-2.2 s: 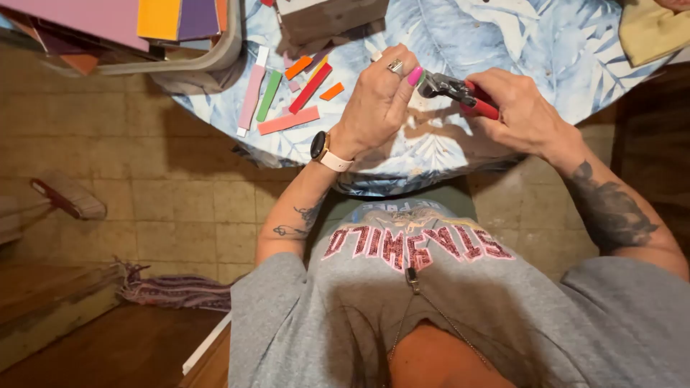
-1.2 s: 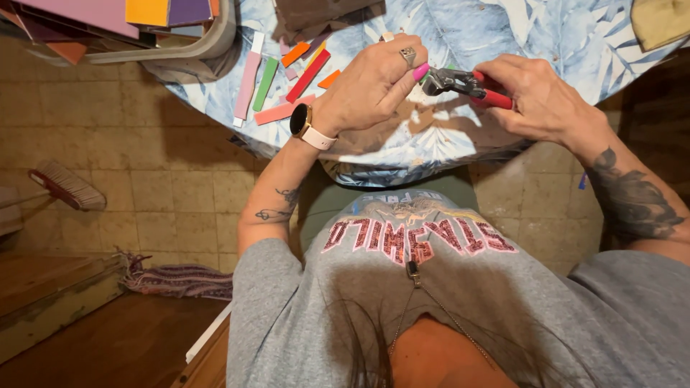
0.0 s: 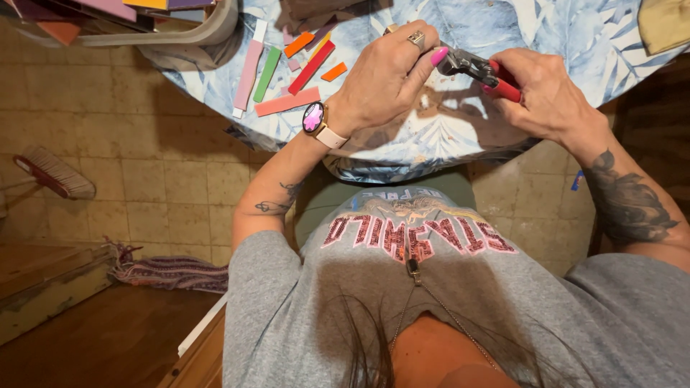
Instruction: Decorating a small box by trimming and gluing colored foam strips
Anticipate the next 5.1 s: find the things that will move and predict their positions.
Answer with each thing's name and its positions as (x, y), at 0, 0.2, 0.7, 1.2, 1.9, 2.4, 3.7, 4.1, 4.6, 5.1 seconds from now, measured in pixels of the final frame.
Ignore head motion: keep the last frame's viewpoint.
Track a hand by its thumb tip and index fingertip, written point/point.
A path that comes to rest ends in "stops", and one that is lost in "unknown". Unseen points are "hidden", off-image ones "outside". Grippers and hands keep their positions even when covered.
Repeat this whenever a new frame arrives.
left hand: (441, 49)/(424, 63) (440, 48)/(423, 60) (437, 50)/(422, 66) (437, 50)/(425, 65) (439, 47)/(423, 66) (437, 54)/(420, 71) (434, 59)/(411, 72) (433, 56)/(431, 68) (436, 52)/(427, 76) (433, 52)/(423, 74)

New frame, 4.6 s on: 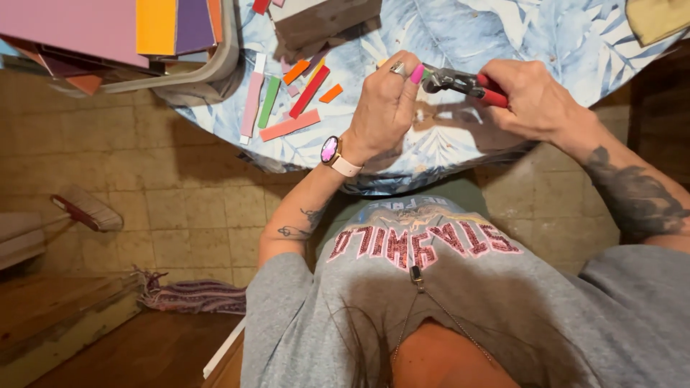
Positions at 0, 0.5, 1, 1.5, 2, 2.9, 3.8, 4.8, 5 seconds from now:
small green rounded piece: (425, 73) (421, 75) (415, 83) (415, 82) (416, 80) (419, 86) (418, 89) (417, 82) (419, 83)
left hand: (416, 69)/(412, 91) (413, 69)/(408, 90) (409, 75)/(396, 95) (404, 76)/(396, 97) (406, 76)/(398, 97) (413, 77)/(403, 94) (412, 82)/(395, 92) (408, 77)/(404, 97) (409, 79)/(408, 95)
right hand: (478, 100)/(494, 96) (483, 101)/(480, 81) (481, 110)/(476, 91) (487, 107)/(481, 93) (483, 108)/(481, 97) (494, 107)/(476, 78) (496, 112)/(474, 77) (485, 109)/(496, 105) (487, 109)/(495, 104)

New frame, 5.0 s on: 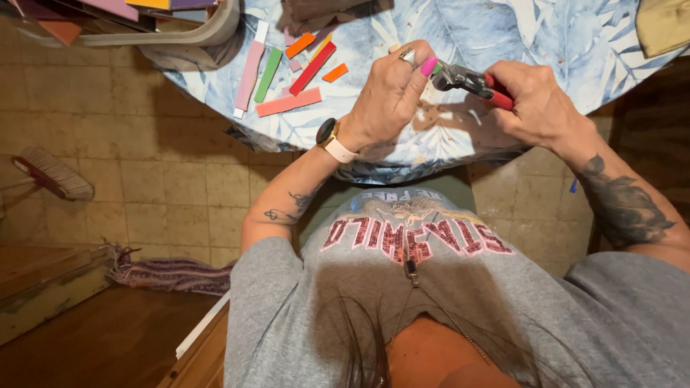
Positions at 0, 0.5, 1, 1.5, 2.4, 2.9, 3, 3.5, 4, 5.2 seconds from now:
right hand: (495, 104)/(504, 100) (499, 111)/(484, 76) (500, 103)/(497, 86) (503, 104)/(494, 82) (509, 107)/(489, 70) (503, 110)/(486, 71) (503, 107)/(488, 74) (489, 100)/(498, 89) (492, 105)/(497, 87) (494, 103)/(491, 84)

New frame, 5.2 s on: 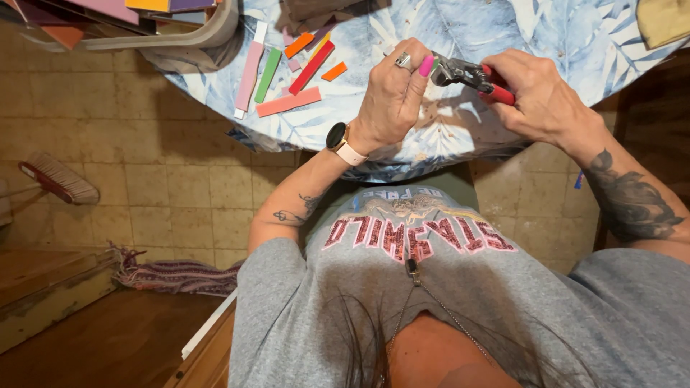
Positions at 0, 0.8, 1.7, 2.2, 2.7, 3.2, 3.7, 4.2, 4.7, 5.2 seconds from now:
right hand: (493, 98)/(489, 79) (508, 106)/(487, 68) (504, 104)/(501, 87) (505, 101)/(495, 82) (505, 101)/(491, 70) (505, 100)/(505, 91) (508, 109)/(488, 75) (499, 100)/(496, 83) (501, 102)/(489, 78) (500, 102)/(492, 83)

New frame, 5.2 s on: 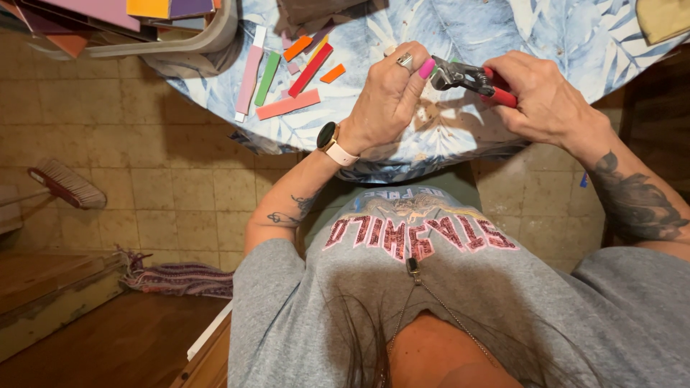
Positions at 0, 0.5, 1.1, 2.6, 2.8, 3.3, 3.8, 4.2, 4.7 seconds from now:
right hand: (500, 101)/(492, 81) (506, 102)/(511, 95) (504, 103)/(489, 73) (509, 104)/(498, 82) (511, 106)/(489, 72) (510, 110)/(493, 87) (500, 97)/(499, 83) (504, 103)/(488, 75) (506, 97)/(504, 87)

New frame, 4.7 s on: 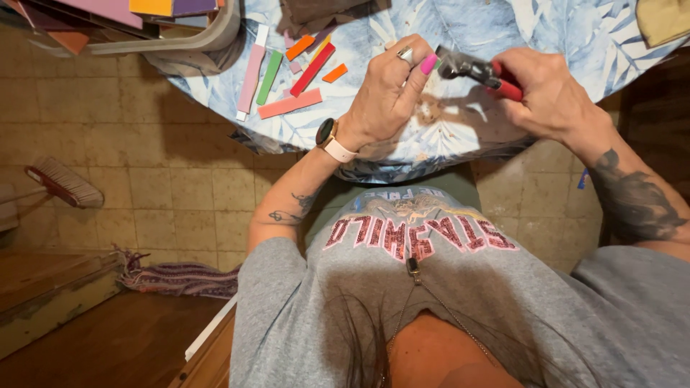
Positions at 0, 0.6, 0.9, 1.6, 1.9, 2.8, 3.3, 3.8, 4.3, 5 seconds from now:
red-handled nippers: (489, 74) (529, 21) (511, 25) stops
small green rounded piece: (438, 63) (399, 42) (413, 46) (448, 19) outside outside outside outside outside outside
left hand: (429, 57)/(421, 80) (391, 48)/(402, 56) (406, 50)/(416, 61) (443, 29)/(453, 20) (462, 27)/(474, 14) (442, 37)/(448, 21) (437, 37)/(443, 23) (434, 39)/(434, 32) (427, 38)/(444, 24) (431, 38)/(438, 32)
right hand: (507, 97)/(506, 86) (501, 44)/(546, 10) (495, 33)/outside (450, 22)/outside outside outside outside outside outside outside

